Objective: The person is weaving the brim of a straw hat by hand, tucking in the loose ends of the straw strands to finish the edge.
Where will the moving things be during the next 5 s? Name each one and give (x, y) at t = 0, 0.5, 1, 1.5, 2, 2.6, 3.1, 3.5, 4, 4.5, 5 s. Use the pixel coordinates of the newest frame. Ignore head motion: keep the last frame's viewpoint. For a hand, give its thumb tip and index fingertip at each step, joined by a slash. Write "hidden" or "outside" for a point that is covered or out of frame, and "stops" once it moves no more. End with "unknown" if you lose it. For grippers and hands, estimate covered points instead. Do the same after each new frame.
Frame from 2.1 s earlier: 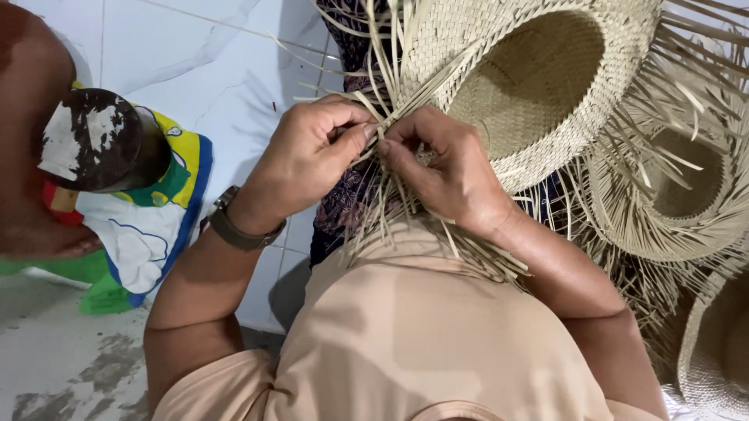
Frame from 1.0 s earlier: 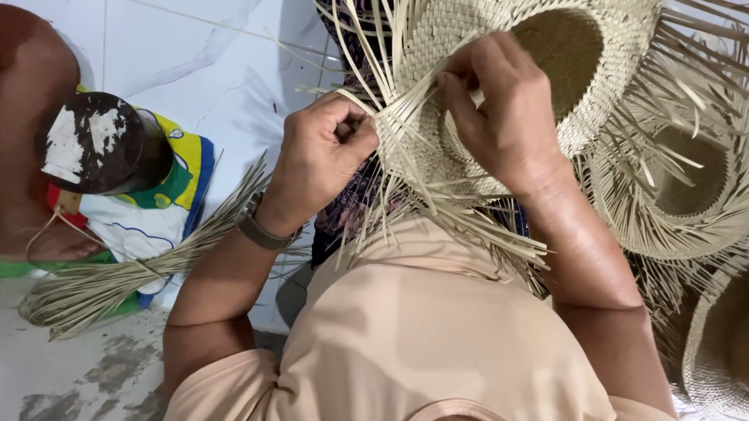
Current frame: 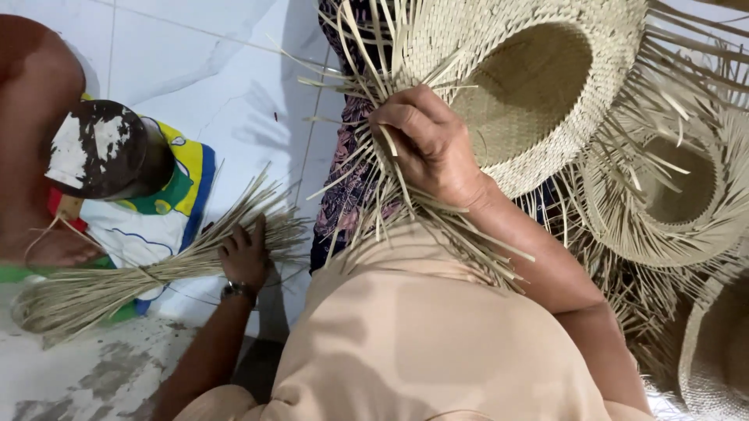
woven straw hat with unfinished brim: (518, 89) (523, 90) (520, 87) (518, 87) (515, 86) (518, 82) (531, 82) (531, 83) (528, 81) (530, 77) (534, 81)
tied bundle of straw strands: (159, 272) (125, 260) (207, 275) stops
left hand: (261, 247)/(259, 220) (239, 186)/(235, 191) (259, 169)/(251, 146) (364, 127)/(369, 119) (369, 118)/(373, 127) (369, 115)/(375, 120) (380, 135)/(380, 111) (377, 129)/(372, 119) (377, 126)/(375, 128) (381, 115)/(373, 126) (386, 115)/(381, 122)
right hand: (377, 127)/(374, 121) (381, 127)/(379, 119) (376, 126)/(374, 119) (382, 130)/(375, 117) (385, 151)/(372, 139) (405, 135)/(398, 142) (381, 112)/(367, 104) (383, 111)/(378, 108) (403, 123)/(404, 125) (428, 131)/(433, 136) (414, 120)/(402, 129)

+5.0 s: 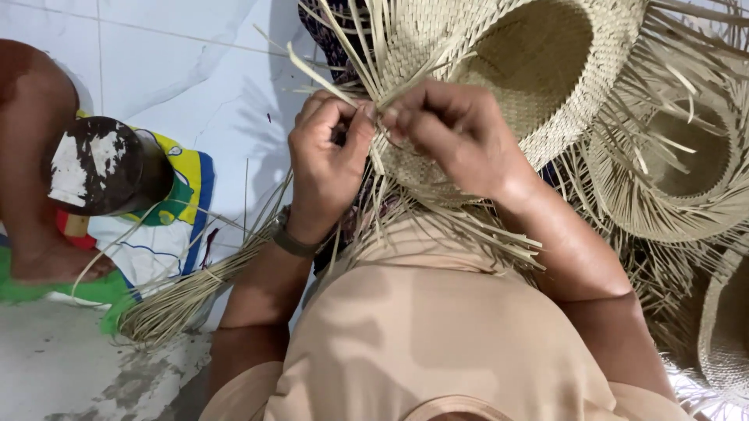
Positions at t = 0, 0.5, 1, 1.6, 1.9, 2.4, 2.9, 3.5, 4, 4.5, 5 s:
woven straw hat with unfinished brim: (521, 68) (542, 54) (522, 71) (523, 62) (518, 75) (516, 80) (506, 78) (505, 79) (514, 73) (496, 79) (512, 77)
left hand: (375, 115)/(371, 122) (375, 120)/(369, 106) (376, 122)/(371, 108) (371, 116)/(338, 84) (378, 108)/(372, 111) (391, 110)/(375, 128) (345, 164)/(329, 182) (353, 126)/(348, 108) (310, 131)/(315, 130) (369, 136)/(348, 114) (373, 126)/(366, 115)
right hand: (402, 118)/(391, 127) (397, 79)/(387, 70) (382, 117)/(378, 100) (408, 101)/(403, 97) (422, 141)/(415, 144) (374, 204)/(374, 197) (376, 177)/(374, 172) (377, 163)/(377, 160) (366, 169)/(368, 163) (364, 178)/(368, 170) (390, 131)/(385, 111)

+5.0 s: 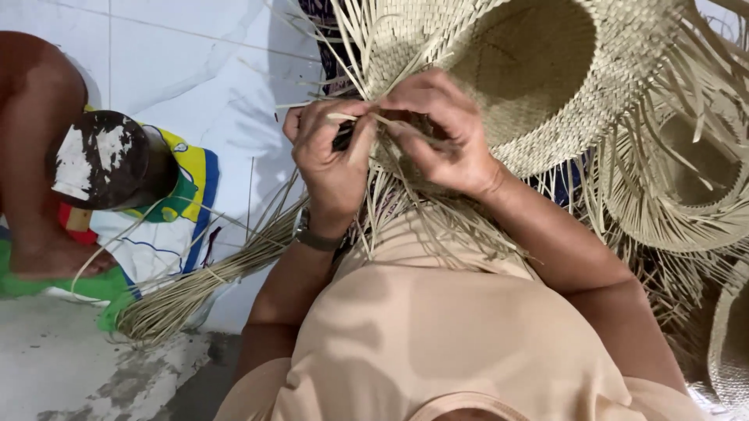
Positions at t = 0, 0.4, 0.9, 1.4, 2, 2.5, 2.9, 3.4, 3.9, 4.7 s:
woven straw hat with unfinished brim: (515, 70) (529, 67) (524, 68) (527, 73) (537, 70) (545, 63) (536, 71) (525, 74) (543, 68) (545, 69)
left hand: (376, 120)/(370, 109) (390, 104)/(382, 97) (374, 113)/(377, 107) (372, 112)/(378, 113) (380, 115)/(381, 114) (380, 117)/(379, 122) (384, 121)/(379, 115) (379, 103)/(383, 112) (392, 106)/(390, 104) (390, 106)/(388, 96)
right hand: (394, 126)/(389, 105) (406, 118)/(401, 120) (360, 167)/(347, 153) (398, 136)/(397, 140) (406, 98)/(412, 98) (435, 67)/(439, 66) (387, 117)/(381, 108) (397, 135)/(398, 119) (415, 112)/(408, 120) (401, 102)/(400, 101)

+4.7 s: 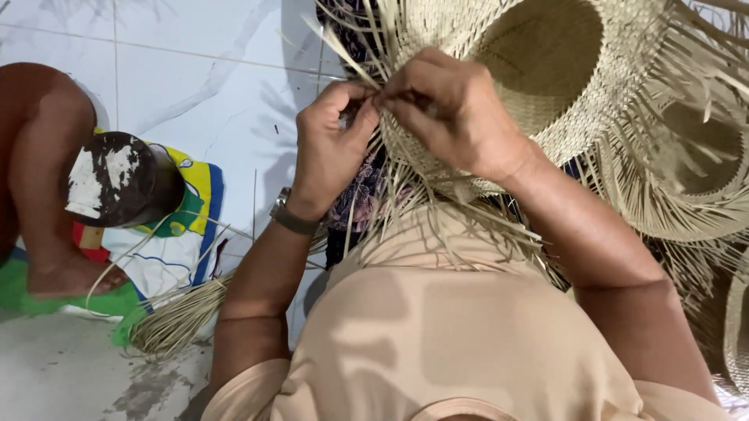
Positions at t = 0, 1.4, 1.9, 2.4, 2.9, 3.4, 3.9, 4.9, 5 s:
woven straw hat with unfinished brim: (534, 63) (530, 63) (532, 70) (519, 66) (525, 64) (522, 71) (518, 73) stops
left hand: (381, 107)/(379, 98) (387, 113)/(389, 95) (387, 114)/(387, 92) (387, 99)/(384, 101) (391, 104)/(382, 84) (389, 102)/(388, 79) (357, 71)/(358, 86) (353, 107)/(359, 99) (350, 110)/(359, 97)
right hand: (392, 103)/(390, 102) (397, 75)/(383, 90) (395, 96)/(395, 93) (409, 132)/(403, 127) (405, 100)/(401, 86) (389, 105)/(384, 90) (376, 130)/(406, 86) (373, 139)/(398, 127) (374, 141)/(395, 126)

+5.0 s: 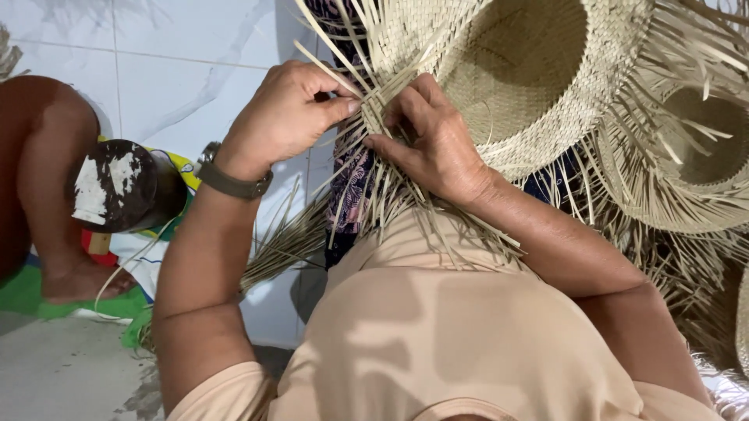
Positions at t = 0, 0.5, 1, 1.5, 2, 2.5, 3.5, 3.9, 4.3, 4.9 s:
woven straw hat with unfinished brim: (513, 66) (511, 63) (519, 60) (524, 52) (522, 59) (514, 64) (555, 59) (518, 62) (525, 54) (536, 55)
left hand: (347, 110)/(357, 97) (352, 114)/(361, 112) (362, 118)/(366, 120) (367, 118)/(367, 121) (369, 117)/(368, 101) (362, 102)/(367, 107) (375, 108)/(375, 98) (369, 100)/(376, 95) (376, 93)/(373, 106) (389, 102)/(383, 103)
right hand: (373, 141)/(393, 126) (372, 145)/(384, 132) (390, 98)/(402, 107) (417, 67)/(426, 80) (361, 112)/(361, 97) (380, 135)/(385, 123) (381, 60)/(358, 52) (387, 108)/(383, 100) (407, 94)/(412, 113) (397, 47)/(374, 61)

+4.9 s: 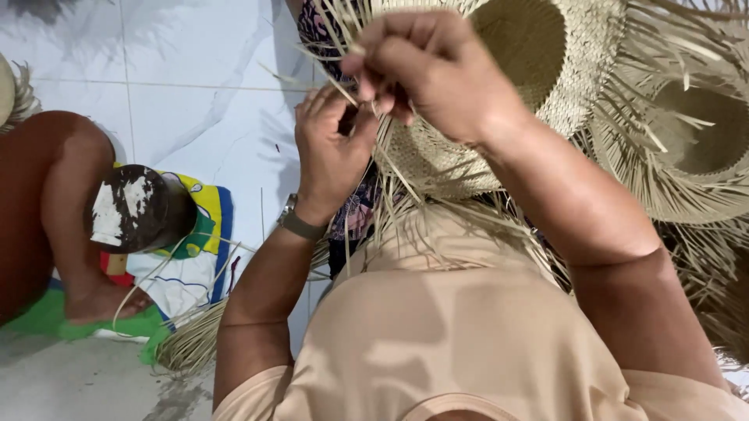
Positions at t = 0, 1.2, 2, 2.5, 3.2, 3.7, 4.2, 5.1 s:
woven straw hat with unfinished brim: (510, 54) (494, 60) (488, 67) (509, 63) (494, 68) (491, 69) (502, 70) (489, 71)
left hand: (375, 109)/(370, 110) (369, 118)/(373, 128) (374, 121)/(364, 116) (433, 128)/(423, 113) (244, 134)/(217, 99) (274, 3)/outside (321, 119)/(309, 145) (371, 129)/(355, 103)
right hand: (375, 56)/(354, 71) (428, 135)/(422, 144) (383, 123)/(377, 103) (437, 113)/(436, 102) (395, 117)/(384, 97) (387, 165)/(385, 164) (385, 152)/(383, 148) (377, 147)/(374, 141)

